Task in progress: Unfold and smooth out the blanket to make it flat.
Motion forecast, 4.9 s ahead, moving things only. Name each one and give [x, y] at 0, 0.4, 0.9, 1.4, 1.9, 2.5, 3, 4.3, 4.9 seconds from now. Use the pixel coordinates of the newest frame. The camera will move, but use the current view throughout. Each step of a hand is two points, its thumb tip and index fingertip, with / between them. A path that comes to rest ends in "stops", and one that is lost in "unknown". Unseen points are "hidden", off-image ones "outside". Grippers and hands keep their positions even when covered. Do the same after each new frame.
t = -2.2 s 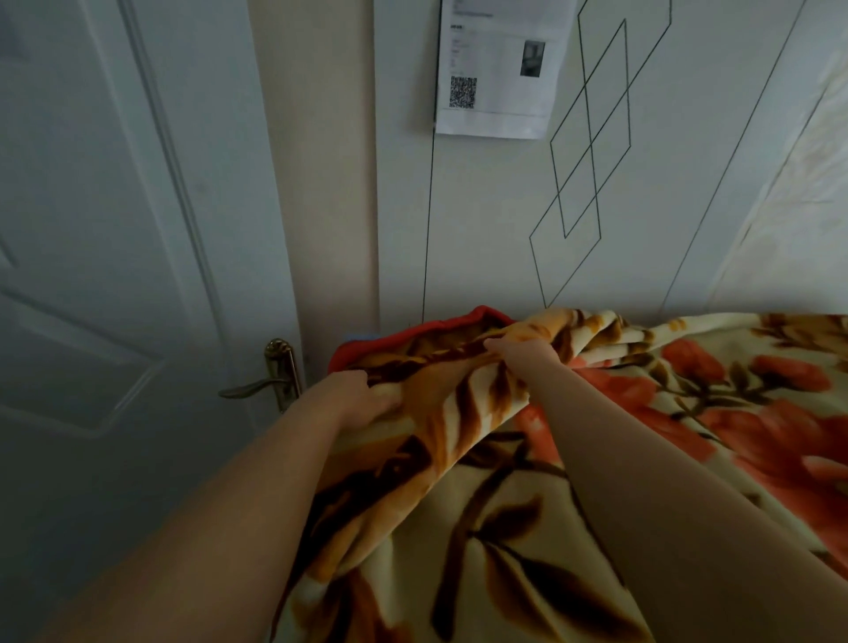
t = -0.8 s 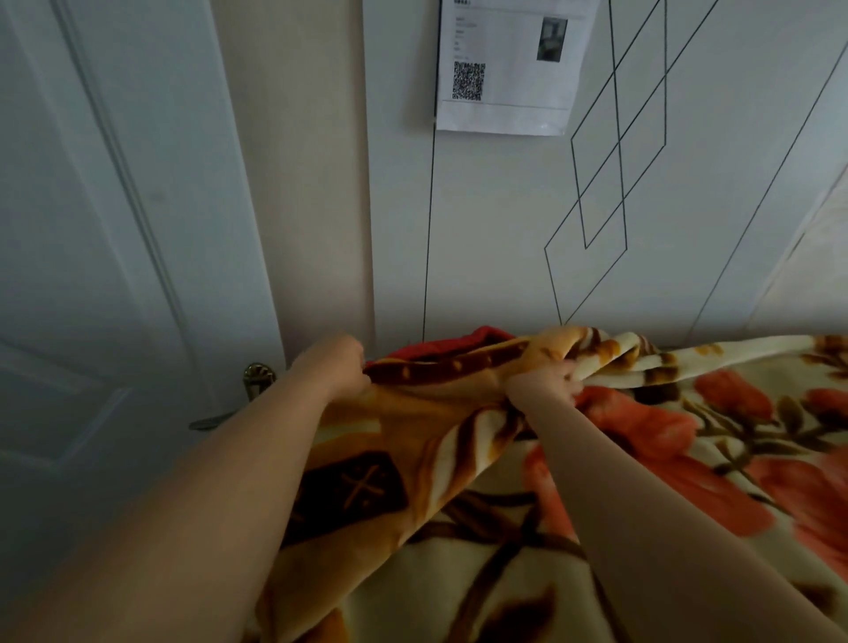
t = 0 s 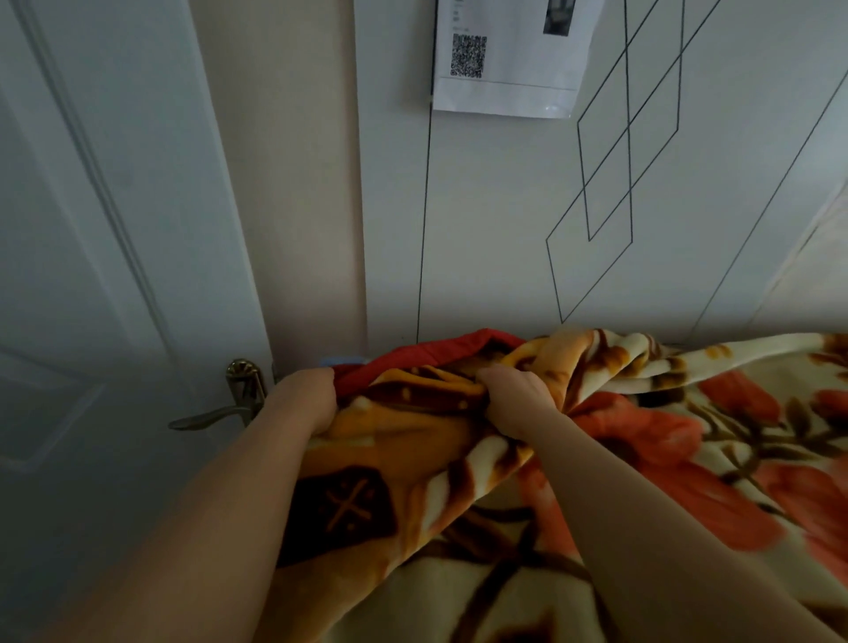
cream floral blanket with red trim: [709, 493] [713, 456] [678, 463] [718, 525] [738, 539] [782, 634] outside outside outside
left hand: [335, 401]/[331, 383] [311, 263]/[295, 245] [363, 354]/[333, 336] [303, 450]/[294, 464] [333, 418]/[327, 419] [333, 583]/[312, 566] outside outside outside
right hand: [487, 396]/[477, 394] [499, 311]/[487, 304] [423, 375]/[426, 362] [462, 435]/[441, 414] [470, 467]/[457, 421] [498, 613]/[532, 510] outside outside outside

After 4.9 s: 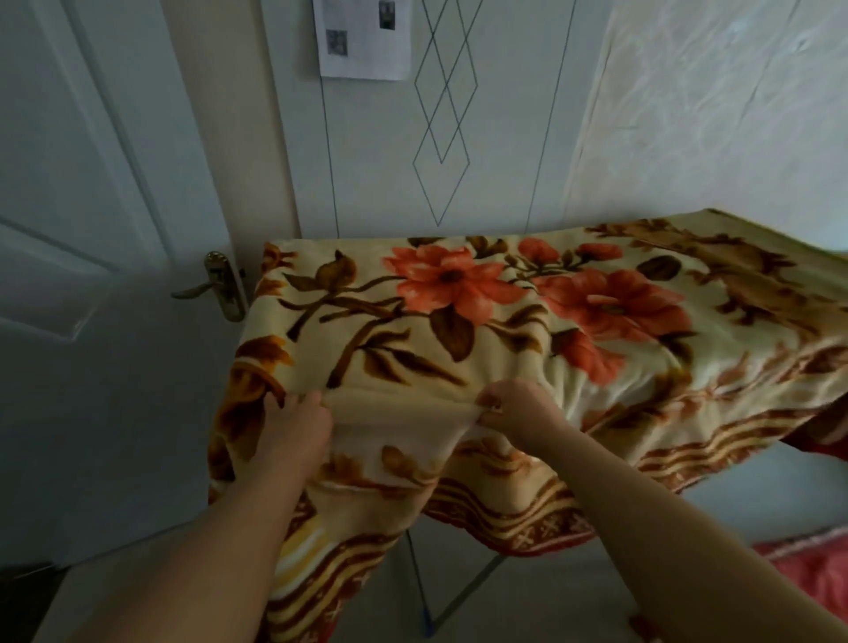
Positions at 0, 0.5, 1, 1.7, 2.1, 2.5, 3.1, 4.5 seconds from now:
cream floral blanket with red trim: [517, 318] [531, 319] [570, 315] [591, 317] [597, 313] [621, 307] [673, 305] [584, 321]
left hand: [315, 429]/[325, 417] [354, 409]/[354, 395] [570, 373]/[566, 374] [589, 389]/[589, 382] [638, 364]/[619, 361] [741, 355]/[725, 347] [742, 346]/[733, 346] [550, 388]/[531, 380]
right hand: [480, 413]/[477, 402] [572, 394]/[554, 374] [710, 371]/[685, 340] [736, 370]/[726, 367] [772, 363]/[742, 347] outside/[826, 314] outside [714, 359]/[714, 337]

